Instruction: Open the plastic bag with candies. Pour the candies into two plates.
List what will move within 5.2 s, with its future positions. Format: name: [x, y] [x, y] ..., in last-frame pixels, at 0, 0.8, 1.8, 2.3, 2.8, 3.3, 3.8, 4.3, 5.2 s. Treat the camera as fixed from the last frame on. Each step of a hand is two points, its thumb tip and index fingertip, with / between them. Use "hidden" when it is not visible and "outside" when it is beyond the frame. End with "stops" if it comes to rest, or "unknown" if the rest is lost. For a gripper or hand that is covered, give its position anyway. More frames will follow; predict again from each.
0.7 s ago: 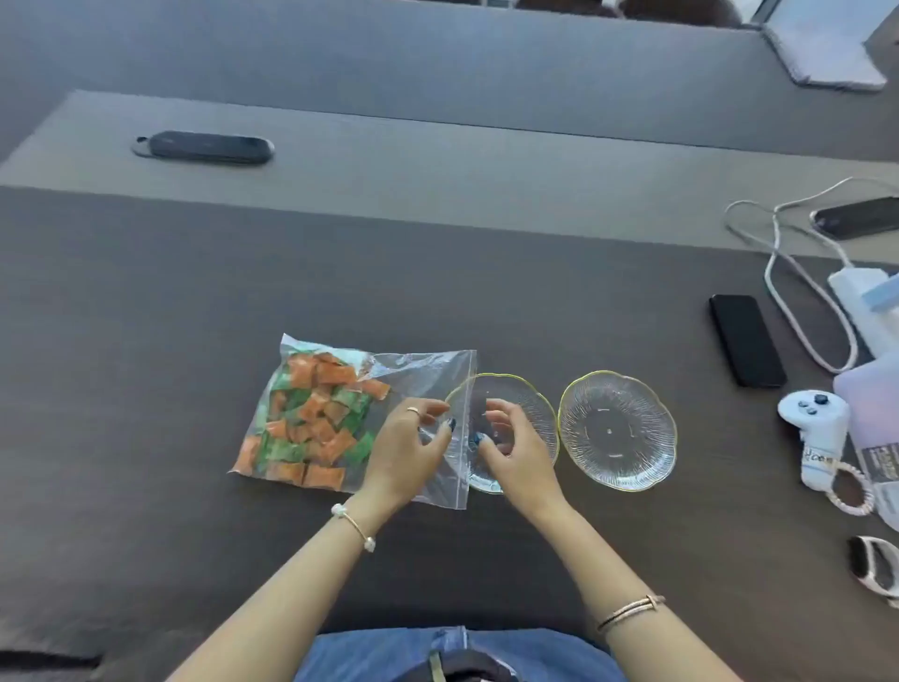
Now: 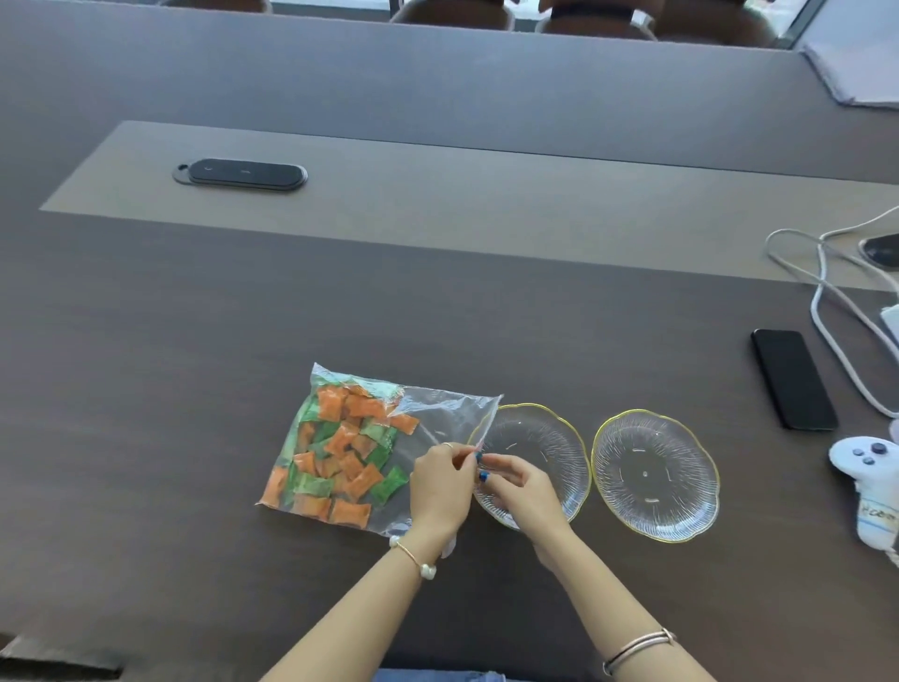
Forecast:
clear plastic zip bag: [377, 453] [362, 449] [323, 449] [381, 462] [421, 435] [412, 454] [399, 455] [382, 428] [657, 462]
left hand: [472, 452]/[478, 448] [460, 453]/[455, 468] [290, 419]/[282, 425] [321, 418]/[313, 435] [373, 351]/[371, 375] [349, 396]/[343, 413] [330, 408]/[343, 417] [311, 372]/[329, 365] [551, 392]/[576, 384]
right hand: [489, 482]/[478, 463] [466, 472]/[460, 480] [440, 439]/[440, 425] [458, 440]/[472, 423] [556, 420]/[547, 405] [551, 451]/[549, 437] [510, 446]/[504, 450] [538, 415]/[525, 415] [772, 429]/[761, 434]

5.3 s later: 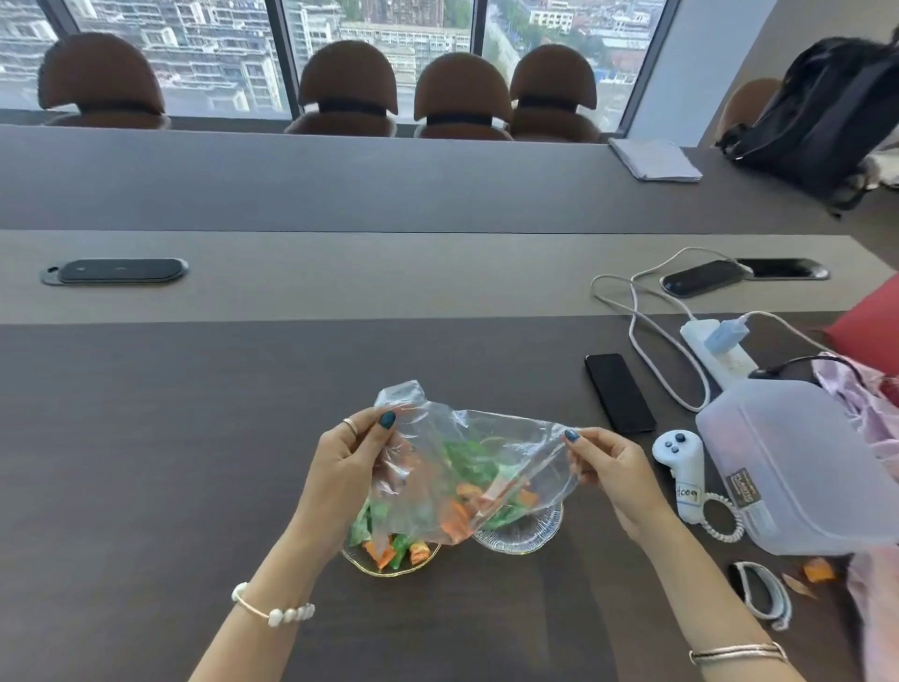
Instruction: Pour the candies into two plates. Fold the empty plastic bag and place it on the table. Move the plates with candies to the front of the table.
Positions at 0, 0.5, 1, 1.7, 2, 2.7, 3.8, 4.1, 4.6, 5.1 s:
clear plastic zip bag: [466, 468] [484, 453] [472, 464] [318, 478] [206, 497] [199, 520] [160, 523] [160, 523] [160, 523] hidden
gold-rimmed glass plate: [392, 520] [392, 520] [392, 520] [392, 520] [392, 520] [392, 520] [393, 512] [392, 505] [356, 335] [352, 255]
gold-rimmed glass plate: [511, 501] [511, 501] [511, 501] [511, 501] [511, 501] [511, 501] [508, 495] [507, 489] [456, 328] [427, 254]
left hand: [390, 418]/[414, 410] [451, 390]/[475, 371] [380, 417]/[384, 374] [172, 464]/[170, 418] [49, 498]/[59, 463] [81, 476]/[45, 452] [345, 531]/[338, 508] [341, 535]/[343, 512] [320, 361]/[320, 348] [326, 277]/[329, 266]
right hand: [566, 436]/[559, 442] [564, 454]/[559, 455] [576, 446]/[578, 437] [408, 450]/[409, 436] [276, 463]/[278, 450] [241, 481]/[271, 466] [552, 524]/[559, 502] [548, 523]/[548, 498] [485, 355]/[492, 342] [441, 276]/[450, 270]

